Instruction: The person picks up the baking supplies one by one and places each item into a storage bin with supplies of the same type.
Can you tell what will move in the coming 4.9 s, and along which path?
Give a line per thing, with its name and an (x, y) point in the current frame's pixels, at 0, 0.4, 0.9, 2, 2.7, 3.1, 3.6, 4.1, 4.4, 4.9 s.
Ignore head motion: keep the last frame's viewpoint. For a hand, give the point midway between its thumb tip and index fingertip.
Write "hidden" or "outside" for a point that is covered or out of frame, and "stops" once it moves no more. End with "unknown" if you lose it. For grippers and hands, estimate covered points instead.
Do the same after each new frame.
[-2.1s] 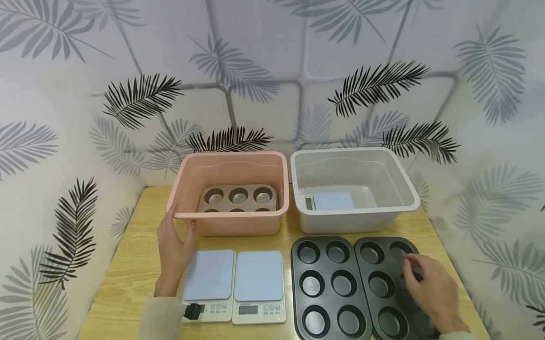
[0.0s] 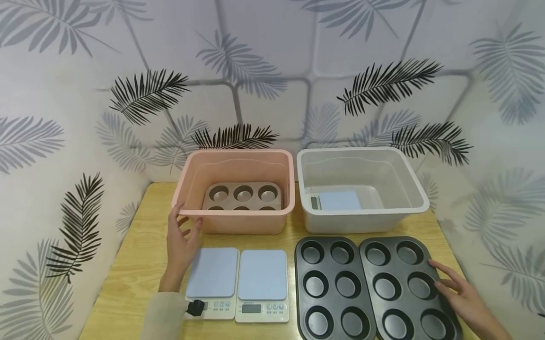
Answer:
dark gray six-cup muffin pan: (406, 288) (407, 288) (408, 288) (427, 280) (423, 272) (396, 253) (364, 218) (351, 198) (339, 189) (302, 181)
right hand: (418, 260) (420, 259) (422, 261) (455, 262) (454, 253) (426, 229) (390, 197) (372, 169) (354, 154) (311, 145)

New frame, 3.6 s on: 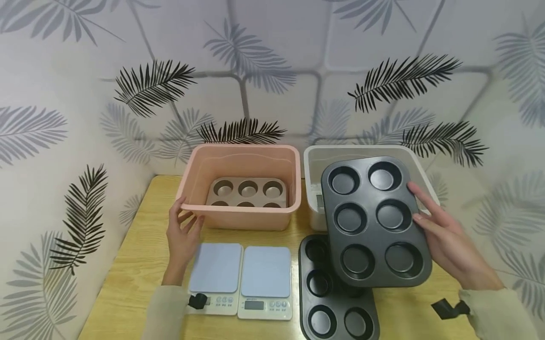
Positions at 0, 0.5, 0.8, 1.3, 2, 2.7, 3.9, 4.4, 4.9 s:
dark gray six-cup muffin pan: (373, 219) (362, 199) (349, 189) (310, 179) (283, 162) (257, 164) (249, 197) stops
right hand: (401, 198) (383, 169) (365, 153) (320, 143) (284, 126) (250, 130) (232, 155) (250, 172) (268, 191)

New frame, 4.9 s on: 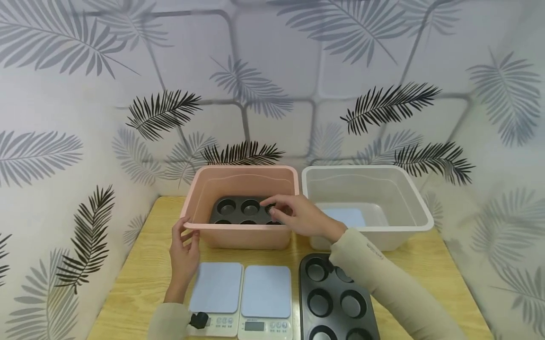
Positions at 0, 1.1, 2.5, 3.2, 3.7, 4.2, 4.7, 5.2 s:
right hand: (268, 206) (295, 246) (329, 275) (352, 282) (361, 284) (360, 287) (363, 285) (362, 277)

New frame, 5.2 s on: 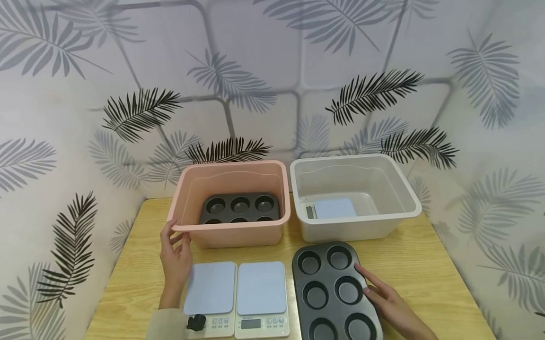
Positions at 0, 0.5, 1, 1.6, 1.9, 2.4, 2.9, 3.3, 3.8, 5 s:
dark gray six-cup muffin pan: (333, 293) (340, 295) (346, 293) (353, 290) (362, 285) (346, 264) (327, 243) (314, 233) (288, 217) (250, 174)
right hand: (353, 267) (360, 266) (366, 263) (372, 254) (377, 246) (360, 223) (341, 205) (326, 196) (305, 182) (261, 145)

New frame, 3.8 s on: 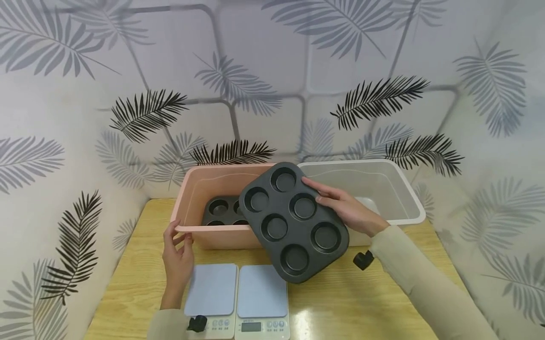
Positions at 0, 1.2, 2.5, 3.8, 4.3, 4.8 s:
dark gray six-cup muffin pan: (291, 220) (255, 177) (241, 197) (244, 212) stops
right hand: (308, 186) (265, 148) (238, 173) (258, 175) (273, 180) (287, 186)

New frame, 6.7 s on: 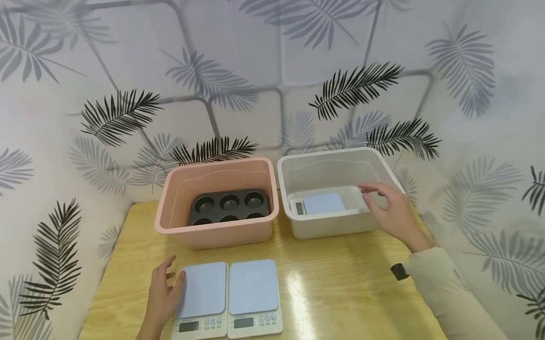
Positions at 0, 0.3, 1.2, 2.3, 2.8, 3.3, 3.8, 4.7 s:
left hand: (188, 256) (190, 258) (193, 263) (191, 268) (193, 271) (194, 268) (199, 274) (196, 282)
right hand: (356, 189) (372, 190) (394, 193) stops

